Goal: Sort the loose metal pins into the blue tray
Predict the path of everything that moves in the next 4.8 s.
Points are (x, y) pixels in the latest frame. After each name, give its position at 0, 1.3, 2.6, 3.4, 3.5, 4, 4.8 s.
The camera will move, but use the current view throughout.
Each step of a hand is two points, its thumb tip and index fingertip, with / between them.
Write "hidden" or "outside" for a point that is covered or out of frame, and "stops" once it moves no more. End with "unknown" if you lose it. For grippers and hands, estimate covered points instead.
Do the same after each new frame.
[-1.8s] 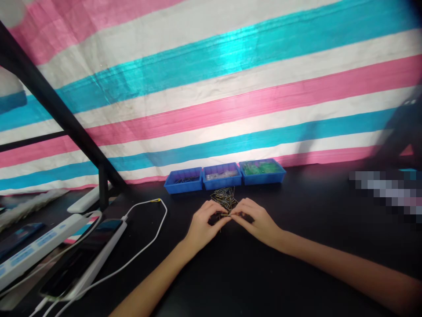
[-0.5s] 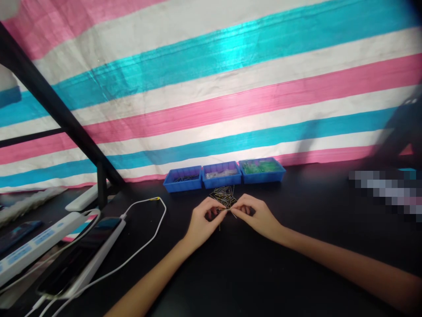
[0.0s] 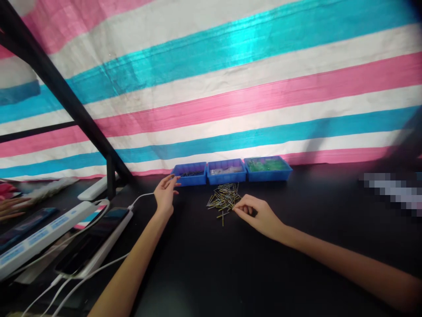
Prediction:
left hand: (178, 177)/(174, 174) (227, 218)/(220, 217) (226, 215)/(227, 214) (228, 215)/(230, 214) (229, 215)/(230, 214) (230, 212)/(232, 209) (231, 215)/(232, 211)

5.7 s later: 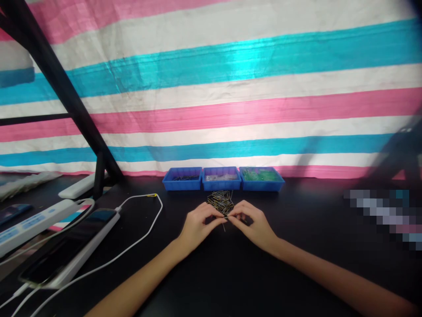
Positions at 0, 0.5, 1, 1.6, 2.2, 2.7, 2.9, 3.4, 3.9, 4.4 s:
small dark metal pin: (226, 218) (226, 219) (198, 188) hidden hidden hidden hidden hidden hidden hidden
left hand: (225, 221)/(224, 218) (225, 222)/(226, 219) (198, 191)/(196, 186) (178, 179)/(184, 176) (218, 219)/(216, 212) (217, 218)/(218, 216) (216, 216)/(219, 214) (216, 216)/(219, 212) (223, 220)/(224, 215) (224, 223)/(225, 220)
right hand: (232, 217)/(230, 219) (233, 214)/(232, 216) (233, 214)/(232, 215) (233, 217)/(230, 218) (228, 228)/(228, 217) (230, 219)/(228, 215) (231, 219)/(228, 214) (232, 215)/(229, 212) (232, 217)/(225, 215) (230, 219)/(228, 216)

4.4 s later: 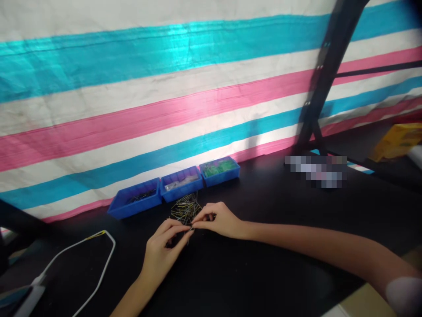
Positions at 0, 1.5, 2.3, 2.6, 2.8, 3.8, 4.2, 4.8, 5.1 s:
small dark metal pin: (191, 227) (163, 212) (122, 202) hidden hidden hidden hidden hidden hidden
left hand: (190, 234)/(191, 230) (162, 215)/(162, 213) (120, 205)/(123, 199) (125, 206)/(129, 197) (148, 214)/(153, 213) (176, 231)/(173, 235) (179, 230)/(175, 230) (177, 228)/(172, 227) (175, 227)/(170, 225)
right hand: (194, 228)/(193, 224) (197, 218)/(198, 220) (196, 218)/(198, 218) (197, 219)/(197, 220) (196, 228)/(196, 211) (208, 225)/(201, 214) (212, 225)/(204, 214) (211, 224)/(207, 218) (212, 224)/(207, 218)

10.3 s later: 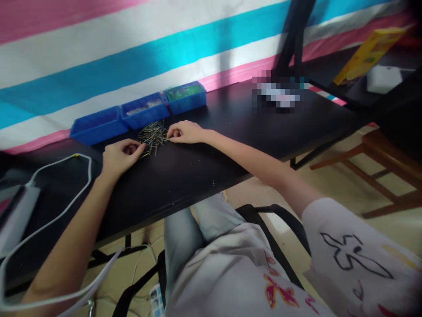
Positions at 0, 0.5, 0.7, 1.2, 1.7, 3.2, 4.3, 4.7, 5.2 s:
left hand: (145, 147)/(141, 147) (136, 149)/(136, 152) (137, 149)/(137, 151) (137, 150)/(138, 152) (137, 150)/(139, 152) (140, 151)/(140, 155) (144, 150)/(142, 153) stops

